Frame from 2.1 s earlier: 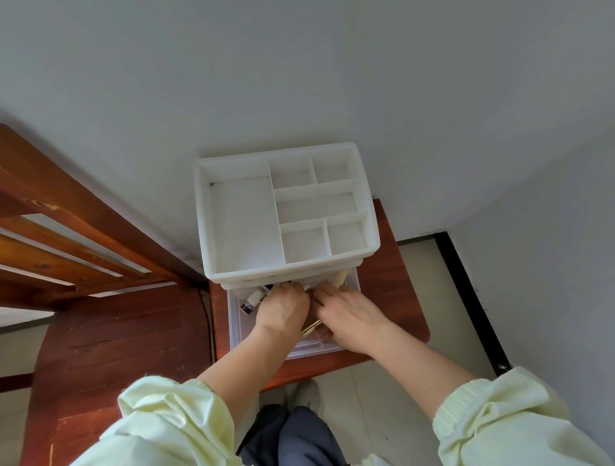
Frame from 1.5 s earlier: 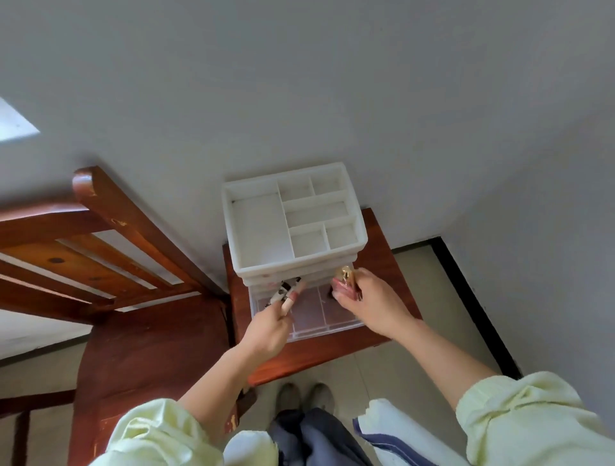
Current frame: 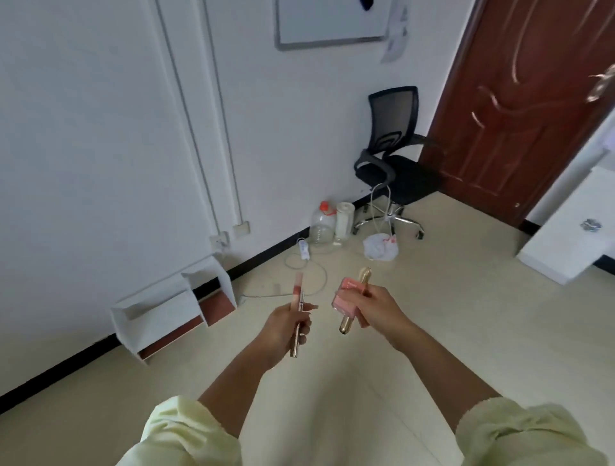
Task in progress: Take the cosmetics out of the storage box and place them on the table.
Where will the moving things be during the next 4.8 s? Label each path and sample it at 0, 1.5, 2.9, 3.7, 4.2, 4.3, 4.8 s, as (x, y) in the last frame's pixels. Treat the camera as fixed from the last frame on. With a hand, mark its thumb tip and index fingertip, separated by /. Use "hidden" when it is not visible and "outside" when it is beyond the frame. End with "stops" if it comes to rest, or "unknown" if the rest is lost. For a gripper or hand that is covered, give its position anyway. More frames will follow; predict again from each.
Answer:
pink blush compact: (348, 296) outside outside outside stops
gold cosmetic tube: (355, 301) outside outside outside outside outside outside
pink lip gloss with peach cap: (296, 296) outside outside outside outside outside outside
slim silver cosmetic tube: (297, 329) outside outside outside outside outside outside
left hand: (304, 319)/(317, 312) outside outside outside outside outside outside
right hand: (340, 291)/(340, 300) outside outside outside outside outside outside

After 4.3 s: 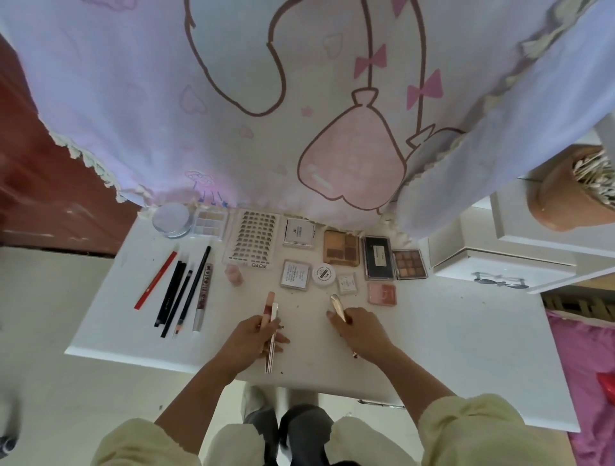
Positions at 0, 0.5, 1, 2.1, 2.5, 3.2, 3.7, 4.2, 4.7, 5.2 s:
gold cosmetic tube: (344, 323) (352, 332) (240, 325) (129, 283) stops
pink lip gloss with peach cap: (266, 311) (264, 317) (175, 314) (89, 314) (88, 316) (180, 319) (230, 314) (238, 311) (225, 303) (224, 302)
slim silver cosmetic tube: (272, 338) (268, 342) (193, 335) (112, 333) (112, 334) (190, 336) (260, 325) (262, 321) (274, 311) (261, 269)
left hand: (277, 318)/(281, 327) (273, 321)/(276, 332) (184, 314)/(195, 321) (95, 314)/(110, 325) (96, 314)/(112, 326) (184, 320)/(200, 321) (234, 317)/(241, 330) (233, 312)/(230, 317) (235, 304)/(232, 306) (230, 293)/(232, 294)
right hand: (329, 309)/(344, 332) (340, 317)/(353, 335) (227, 323)/(245, 331) (120, 275)/(132, 277) (119, 276)/(134, 278) (194, 300)/(201, 312) (268, 301)/(275, 305) (259, 297)/(269, 307) (267, 295)/(273, 297) (251, 270)/(256, 267)

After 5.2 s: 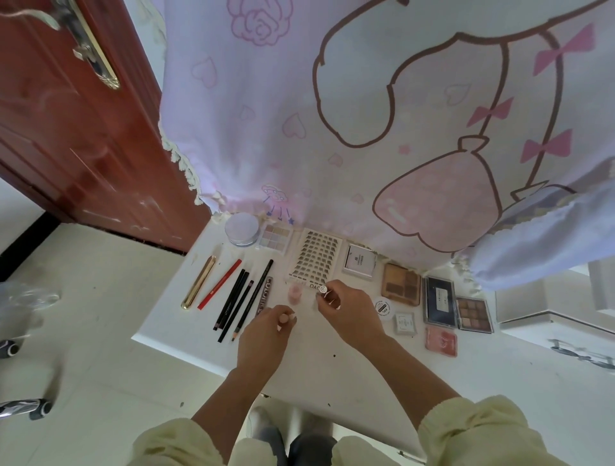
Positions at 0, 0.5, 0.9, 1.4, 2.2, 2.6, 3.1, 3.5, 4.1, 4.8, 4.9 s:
pink lip gloss with peach cap: (284, 319) (287, 308) (288, 307) (290, 308) (290, 308) hidden hidden hidden hidden hidden hidden
left hand: (292, 312)/(293, 313) (295, 306)/(291, 315) (295, 307)/(290, 312) (288, 321)/(276, 298) outside outside unknown
right hand: (318, 293)/(321, 291) (317, 289)/(323, 290) (312, 289)/(321, 285) (314, 294)/(338, 276) outside/(240, 457) outside unknown

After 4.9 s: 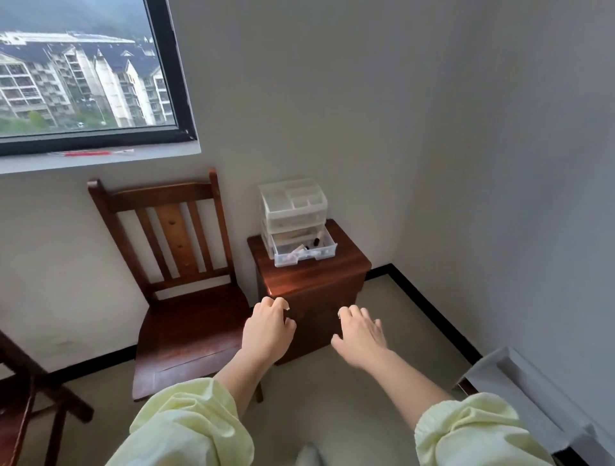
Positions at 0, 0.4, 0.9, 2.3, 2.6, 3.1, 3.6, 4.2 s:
beige concealer tube with black cap: (318, 239) (318, 239) (318, 239) (305, 250) (306, 245) (332, 241) (332, 230) (339, 228)
small white bottle with black cap: hidden (303, 252) (303, 252) hidden hidden (302, 231) (299, 241) (303, 227)
small white bottle with black cap: hidden hidden (306, 242) (308, 239) (312, 237) (319, 232) (327, 227) (331, 224)
clear plastic drawer: (304, 248) (304, 248) (304, 248) (304, 248) (304, 248) (304, 248) (301, 235) (295, 225)
left hand: (287, 315)/(286, 302) (289, 254)/(290, 255) (301, 237)/(302, 237) (292, 249)/(287, 241) (291, 252)/(289, 249) (307, 228)/(304, 232) (303, 239)/(300, 242) (309, 223)/(308, 229)
right hand: (335, 331)/(340, 318) (325, 256)/(328, 253) (318, 231)/(318, 234) (311, 247)/(307, 244) (308, 240)/(308, 241) (324, 238)/(327, 244) (322, 225)/(324, 230) (329, 224)/(328, 229)

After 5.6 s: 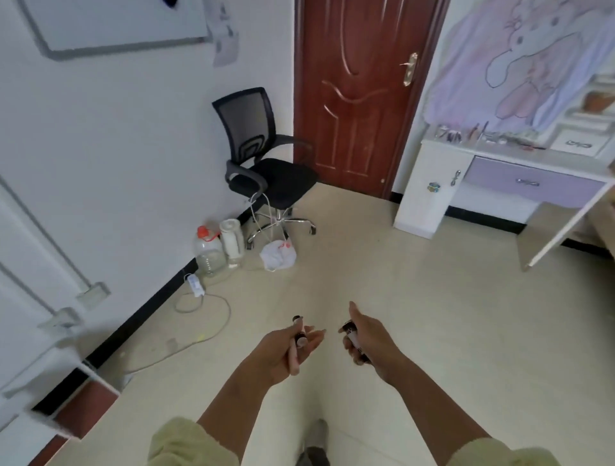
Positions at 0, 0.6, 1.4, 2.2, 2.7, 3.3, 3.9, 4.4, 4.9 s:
beige concealer tube with black cap: (348, 328) (461, 215) (517, 147) (515, 133) (504, 136) stops
small white bottle with black cap: (300, 331) (420, 209) (488, 139) (496, 129) (495, 132) stops
small white bottle with black cap: (357, 345) (466, 226) (524, 151) (514, 134) (506, 138) (506, 140) (506, 139) (495, 141) (497, 141)
pale pink slim tube: (294, 354) (411, 216) (483, 142) (491, 127) (493, 131) (492, 135) (486, 135) (480, 136) (479, 137)
left hand: (304, 324)/(313, 334) (427, 199)/(432, 211) (496, 131)/(495, 139) (502, 125)/(499, 128) (500, 132)/(500, 129) (499, 135)/(496, 134) (490, 132)/(489, 135) (485, 135)/(484, 135) (484, 138)/(481, 136)
right hand: (350, 303)/(340, 335) (460, 209)/(452, 221) (520, 144)/(519, 147) (513, 129)/(515, 133) (503, 135)/(505, 137) (502, 136)/(502, 138) (500, 139)/(506, 139) (493, 141)/(492, 142) (492, 135)/(493, 134)

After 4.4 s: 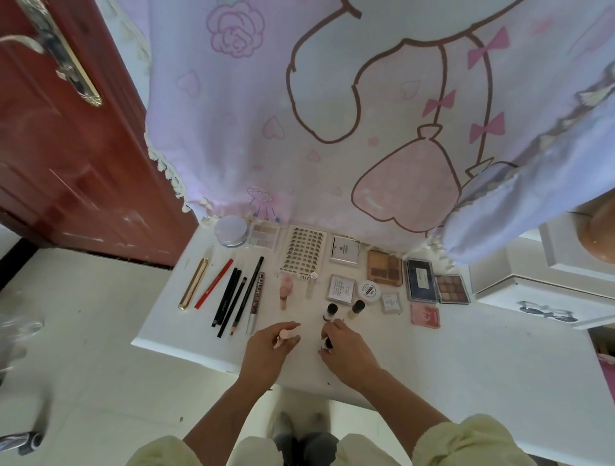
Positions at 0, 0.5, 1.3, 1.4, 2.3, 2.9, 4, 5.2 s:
left hand: (297, 334)/(299, 322) (293, 342)/(290, 322) outside outside unknown
right hand: (323, 344)/(324, 336) (314, 338)/(323, 314) outside/(208, 460) outside unknown

